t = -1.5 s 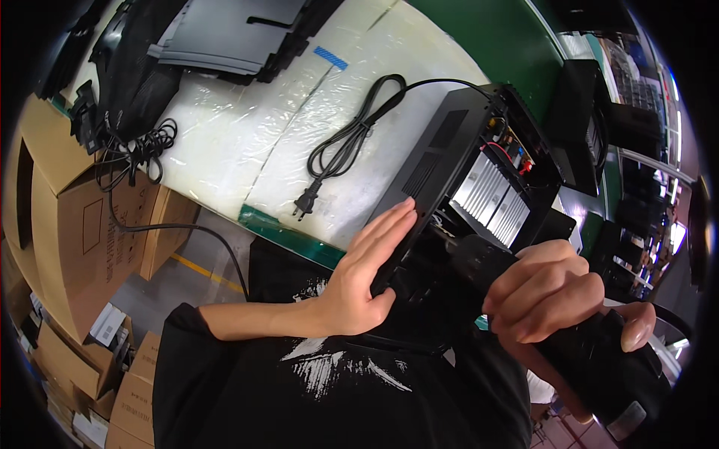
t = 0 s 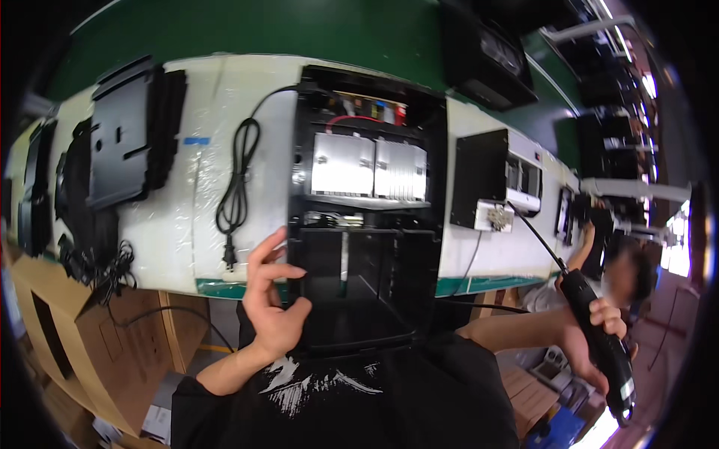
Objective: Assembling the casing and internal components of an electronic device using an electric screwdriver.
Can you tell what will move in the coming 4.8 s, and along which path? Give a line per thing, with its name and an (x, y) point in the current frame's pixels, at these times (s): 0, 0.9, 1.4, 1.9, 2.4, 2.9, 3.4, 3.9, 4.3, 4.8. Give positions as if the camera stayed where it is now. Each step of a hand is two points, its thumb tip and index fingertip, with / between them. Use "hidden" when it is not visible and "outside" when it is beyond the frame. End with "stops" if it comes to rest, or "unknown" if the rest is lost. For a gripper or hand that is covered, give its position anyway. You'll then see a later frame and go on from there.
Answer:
black plastic device casing: (365, 213) (376, 186) (373, 184) (363, 196) (362, 197) (362, 198) (361, 198) (367, 191) (369, 188) (374, 188)
black electric screwdriver: (595, 331) (594, 240) (594, 221) (576, 373) (538, 349) (543, 334) (534, 340) (518, 364) (525, 352) (568, 365)
left hand: (300, 296)/(298, 273) (301, 244)/(296, 228) (296, 245)/(288, 227) (287, 242)/(279, 222) unknown
right hand: (591, 401)/(637, 345) (639, 263)/(629, 211) (633, 229)/(613, 191) (601, 420)/(620, 378) (552, 372)/(532, 367) (542, 335)/(524, 320) (545, 343)/(541, 317) (546, 383)/(521, 360) (525, 418)/(559, 344) (597, 415)/(622, 356)

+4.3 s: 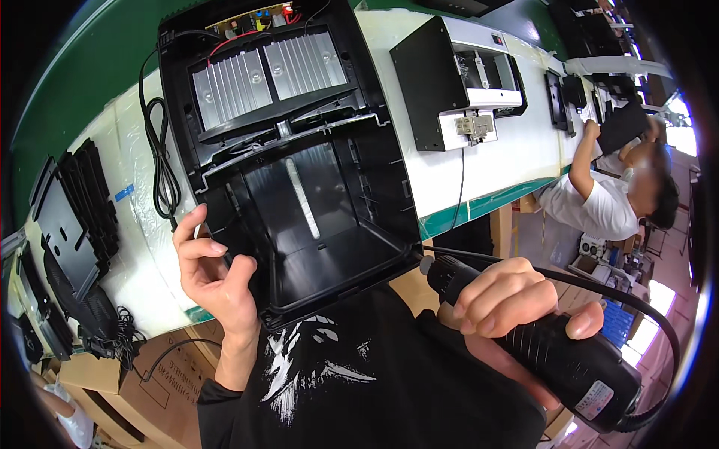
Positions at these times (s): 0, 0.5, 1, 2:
black plastic device casing: (289, 155) (291, 154) (290, 154) (340, 122)
black electric screwdriver: (534, 335) (601, 320) (609, 235) (657, 283)
left hand: (240, 257)/(216, 253) (243, 254)/(219, 245) (238, 257)/(214, 244) (265, 202)/(267, 173)
right hand: (536, 422)/(582, 327) (635, 387)/(666, 314) (633, 306)/(653, 225) unknown

